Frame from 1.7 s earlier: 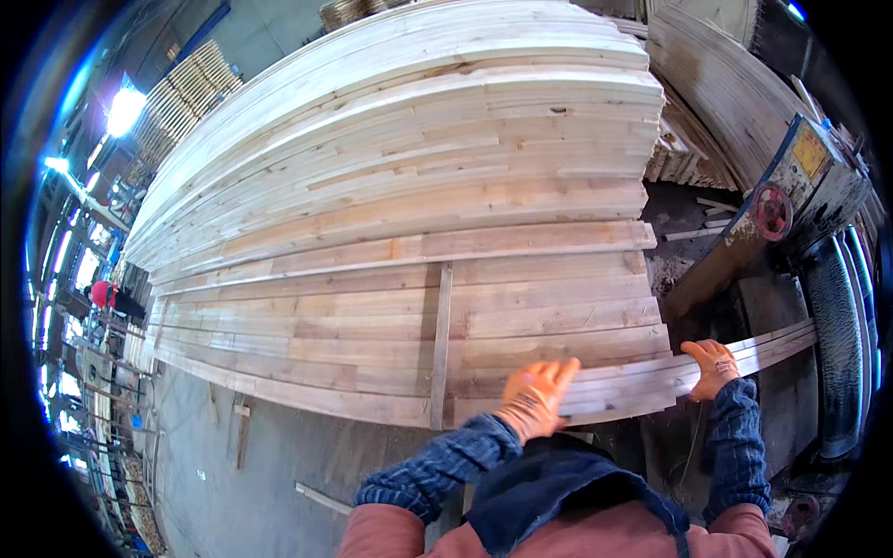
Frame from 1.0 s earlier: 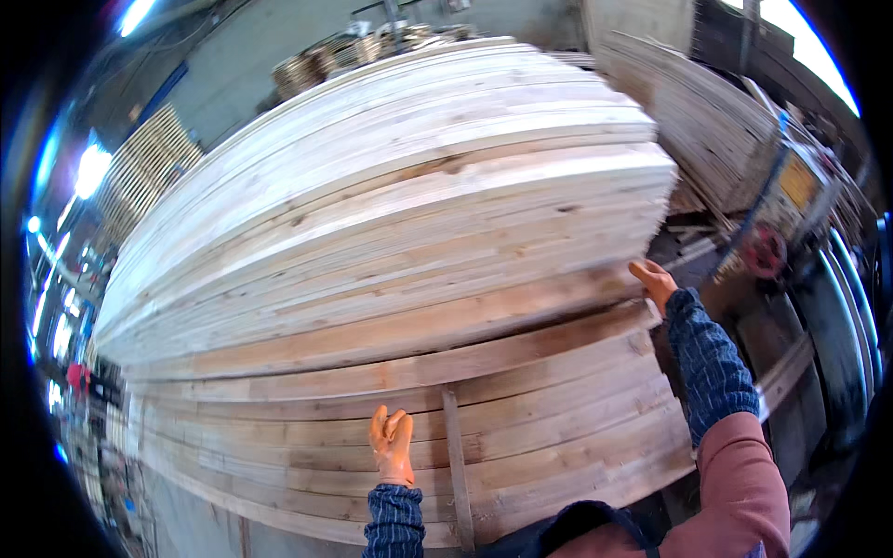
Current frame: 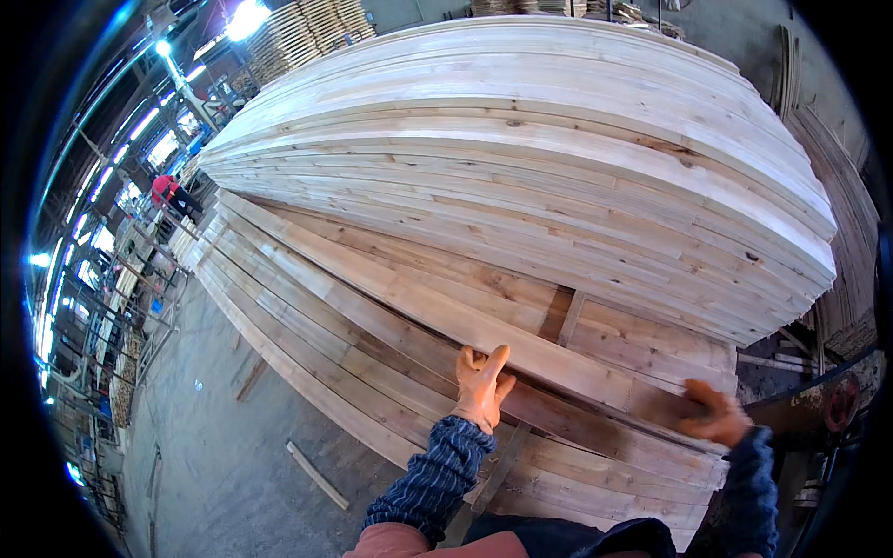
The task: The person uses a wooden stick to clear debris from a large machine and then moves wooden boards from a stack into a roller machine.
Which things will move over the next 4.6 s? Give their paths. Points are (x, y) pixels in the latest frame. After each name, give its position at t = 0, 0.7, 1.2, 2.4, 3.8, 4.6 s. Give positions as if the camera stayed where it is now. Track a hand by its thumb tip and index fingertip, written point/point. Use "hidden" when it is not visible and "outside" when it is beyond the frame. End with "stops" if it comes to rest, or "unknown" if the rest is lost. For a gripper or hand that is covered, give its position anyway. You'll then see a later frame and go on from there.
bundle of pale wooden boards: (453, 318) (426, 337) (483, 383) (461, 341) (441, 399) (448, 398)
left hand: (508, 351)/(493, 347) (548, 420)/(524, 383) (451, 403)/(427, 393) (476, 395)/(450, 377) (471, 435)/(483, 425) (469, 434)/(486, 423)
right hand: (688, 427)/(697, 387) (611, 475)/(630, 417) (696, 498)/(728, 458) (775, 444)/(769, 427) (712, 446)/(725, 405) (714, 474)/(725, 431)

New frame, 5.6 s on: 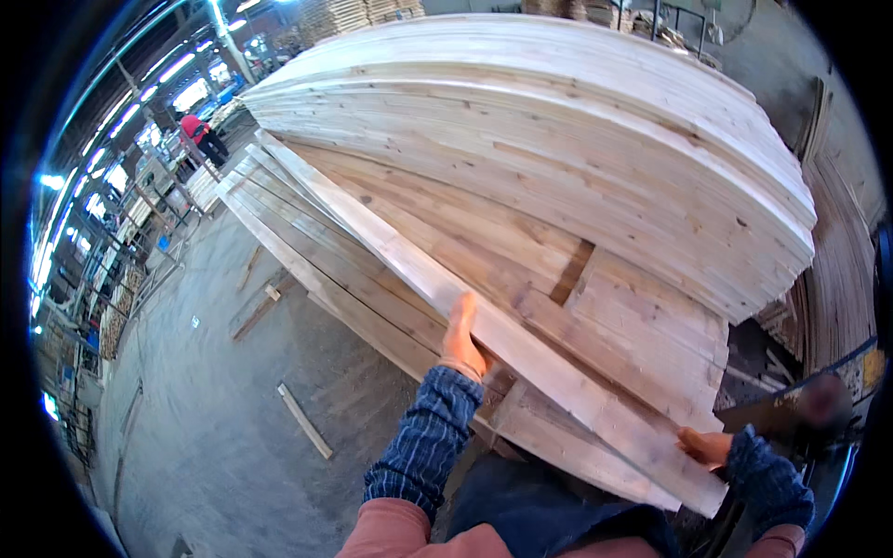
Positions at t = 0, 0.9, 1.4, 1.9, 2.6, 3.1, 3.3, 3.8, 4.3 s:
bundle of pale wooden boards: (446, 296) (408, 311) (514, 391) (635, 467) (654, 481) (622, 465) (626, 467) (613, 457) (618, 458)
left hand: (464, 295)/(478, 294) (488, 427)/(496, 414) (403, 330)/(441, 295) (456, 375)/(492, 353) (602, 481)/(642, 446) (570, 466)/(607, 423) (606, 487)/(641, 442) (535, 447)/(569, 398) (513, 436)/(543, 384)
right hand: (678, 433)/(670, 458) (501, 418)/(506, 359) (623, 497)/(636, 456) (680, 514)/(698, 479) (683, 516)/(699, 471) (708, 518)/(727, 483) (683, 512)/(695, 476) (696, 508)/(708, 474) (675, 474)/(683, 450)

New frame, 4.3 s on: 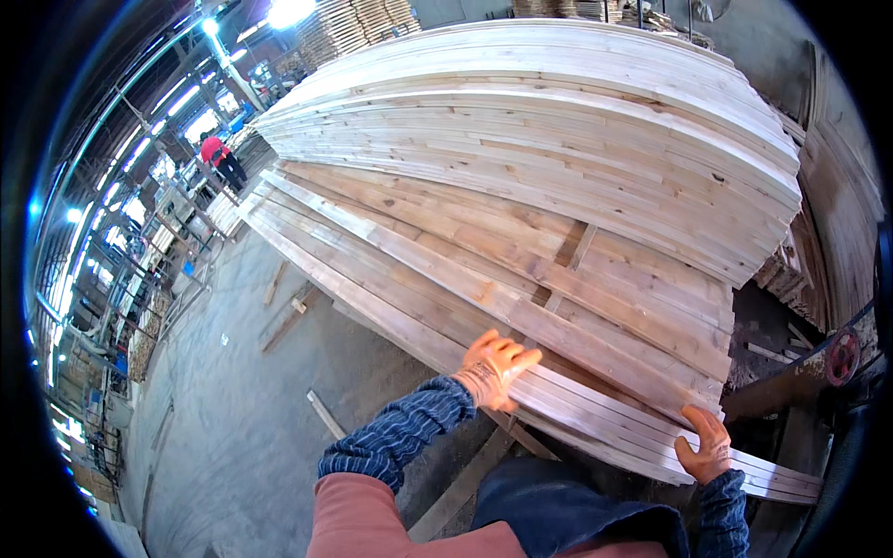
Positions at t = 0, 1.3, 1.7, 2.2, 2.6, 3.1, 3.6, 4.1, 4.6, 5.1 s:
long board with orange mark: (481, 293) (481, 293) (481, 293) (481, 293) (470, 311) hidden hidden hidden hidden hidden
bundle of pale wooden boards: (530, 112) (489, 88) (458, 109) (473, 225) (485, 246) (461, 273) (457, 266) (605, 384) (679, 438) (655, 425)
left hand: (517, 406)/(542, 354) (514, 250)/(514, 227) (467, 97)/(477, 103) (504, 230)/(511, 236) (464, 289)/(443, 289) (482, 273)/(448, 286) (484, 297)/(450, 272) (458, 318)/(485, 278) (565, 403)/(602, 365) (650, 461)/(685, 413)
right hand: (683, 439)/(689, 412) (705, 142)/(689, 115) (721, 194)/(708, 164) (674, 340)/(684, 299) (638, 341)/(639, 308) (625, 353)/(632, 335) (525, 331)/(531, 277) (686, 466)/(697, 409) (740, 502)/(764, 457) (698, 487)/(706, 433)

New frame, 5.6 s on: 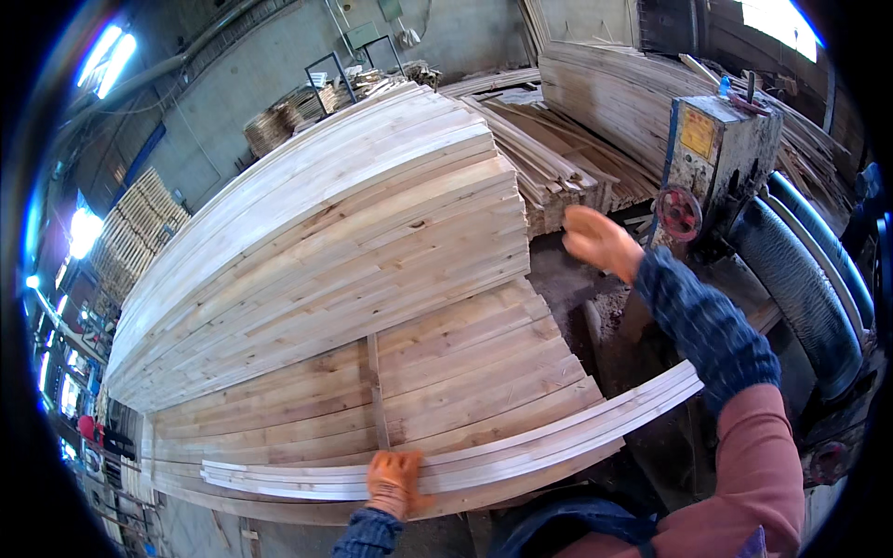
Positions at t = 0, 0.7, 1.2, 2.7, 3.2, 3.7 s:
bundle of pale wooden boards: (488, 460) (467, 481) (488, 470) stops
bundle of pale wooden boards: (342, 230) (305, 249) (308, 248) (282, 478) (425, 478) (570, 447)
left hand: (431, 499)/(418, 454) (390, 514)/(378, 475) (339, 385)/(344, 367) (427, 500)/(452, 494) (324, 492)/(317, 453) (385, 492)/(378, 454)
right hand: (569, 246)/(568, 216) (481, 173)/(511, 174) (503, 164)/(523, 165) (379, 498)/(367, 465) (553, 481)/(510, 448) (635, 435)/(606, 408)

